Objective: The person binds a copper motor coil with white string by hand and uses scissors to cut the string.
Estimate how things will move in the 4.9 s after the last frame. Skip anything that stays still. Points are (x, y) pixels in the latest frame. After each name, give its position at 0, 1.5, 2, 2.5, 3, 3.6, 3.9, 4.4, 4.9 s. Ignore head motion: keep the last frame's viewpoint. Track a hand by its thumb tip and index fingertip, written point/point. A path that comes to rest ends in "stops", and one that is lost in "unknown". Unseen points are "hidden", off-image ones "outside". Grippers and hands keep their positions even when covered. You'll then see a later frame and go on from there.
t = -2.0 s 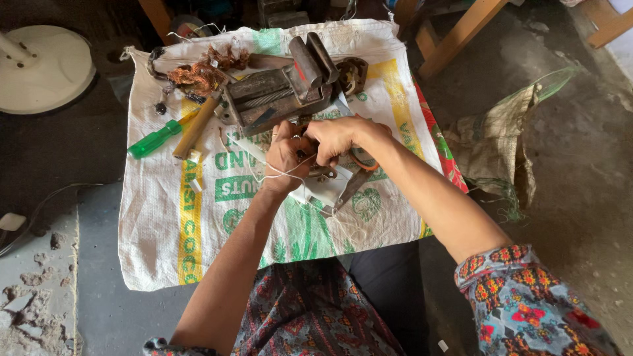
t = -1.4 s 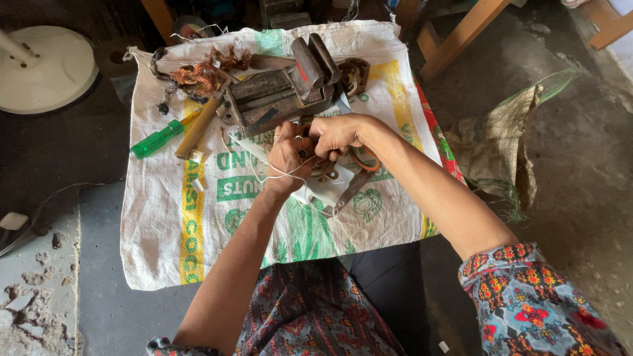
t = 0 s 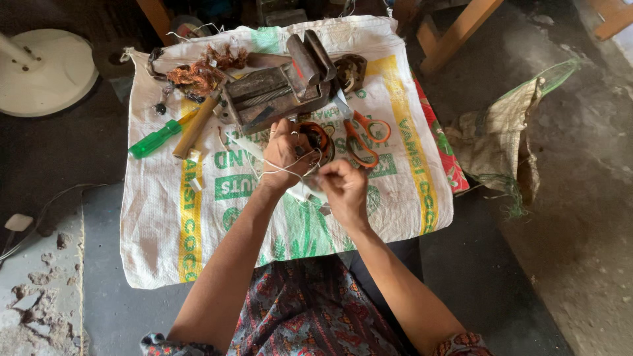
white string: (300, 172) (302, 165) (346, 144) (431, 131) (310, 152) stops
right hand: (321, 172)/(322, 171) (306, 189)/(308, 170) (418, 139)/(421, 134) (590, 119)/(587, 125) (342, 175)/(340, 173) (321, 175)/(326, 162) (318, 176)/(323, 167) (319, 184)/(318, 174) (333, 172)/(340, 160)

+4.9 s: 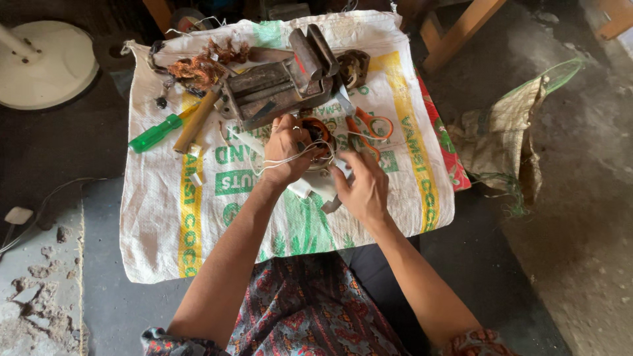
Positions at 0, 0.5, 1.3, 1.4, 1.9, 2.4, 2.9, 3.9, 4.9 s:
white string: (313, 147) (314, 147) (325, 144) (328, 145) (344, 155) (304, 145) (307, 149) (307, 147) (364, 143)
right hand: (335, 170)/(342, 158) (347, 148)/(343, 132) (362, 146)/(362, 149) (377, 151)/(374, 146) (440, 135)/(442, 141) (370, 164)/(361, 145) (325, 163)/(332, 166) (362, 145)/(377, 128) (408, 146)/(414, 145)

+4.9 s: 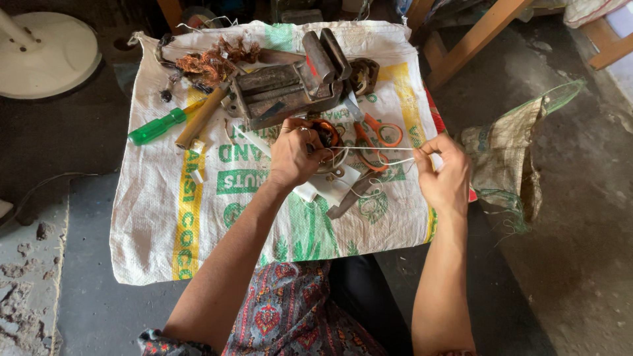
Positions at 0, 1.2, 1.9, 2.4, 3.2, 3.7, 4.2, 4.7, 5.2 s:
white string: (371, 148) (350, 165) (342, 160) (333, 154) (327, 131) (323, 139) stops
right hand: (414, 153)/(421, 152) (373, 189)/(375, 189) (408, 148)/(422, 130) (337, 162)/(342, 156) (331, 125)/(331, 124) (331, 128)/(331, 127) (321, 131)/(328, 129) stops

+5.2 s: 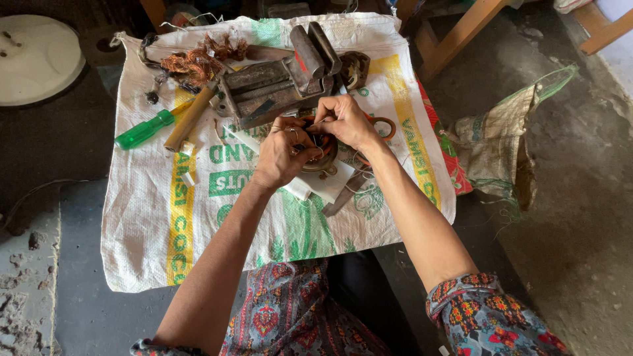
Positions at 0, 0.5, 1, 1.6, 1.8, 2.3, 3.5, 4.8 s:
white string: (313, 139) (313, 141) (315, 129) (325, 158) (329, 165) (320, 137) (320, 154) (319, 147)
right hand: (314, 129)/(320, 127) (311, 129)/(323, 127) (314, 127)/(324, 126) (334, 162)/(341, 170) (338, 176)/(347, 184) (323, 120)/(334, 120) (331, 154)/(335, 156) (326, 137)/(338, 140)

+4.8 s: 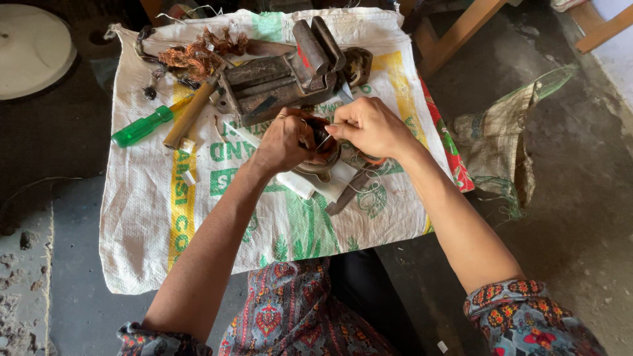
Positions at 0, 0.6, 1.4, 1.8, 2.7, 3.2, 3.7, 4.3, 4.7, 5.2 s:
white string: (323, 142) (314, 150) (326, 147) (331, 147) (331, 153) (323, 167) stops
right hand: (331, 132)/(342, 135) (327, 123)/(333, 141) (339, 104)/(345, 124) (348, 104)/(351, 123) (345, 158)/(342, 174) (330, 128)/(343, 120) (332, 131)/(335, 133) (329, 135)/(330, 132) (326, 136)/(329, 132) (328, 144)/(331, 137)

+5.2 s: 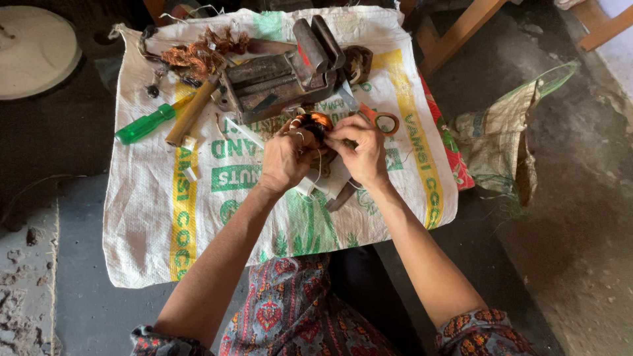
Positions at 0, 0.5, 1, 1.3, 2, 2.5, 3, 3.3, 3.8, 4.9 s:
white string: (320, 163) (318, 163) (319, 158) (320, 159) (318, 145) (323, 140) (323, 158) (324, 150) (315, 148) (321, 150)
left hand: (306, 152)/(314, 148) (314, 149)/(313, 142) (316, 149)/(314, 143) (313, 146)/(314, 142) (317, 148)/(311, 119) (317, 149)/(313, 122) (315, 151)/(315, 137) (318, 148)/(316, 139) (311, 146)/(316, 139) (312, 145)/(315, 141)
right hand: (326, 141)/(329, 134) (328, 143)/(328, 135) (317, 172)/(327, 173) (321, 158)/(322, 162) (324, 140)/(332, 143) (330, 133)/(337, 135) (330, 159)/(335, 165) (329, 149)/(336, 153) (315, 150)/(319, 160) (318, 164)/(313, 156)

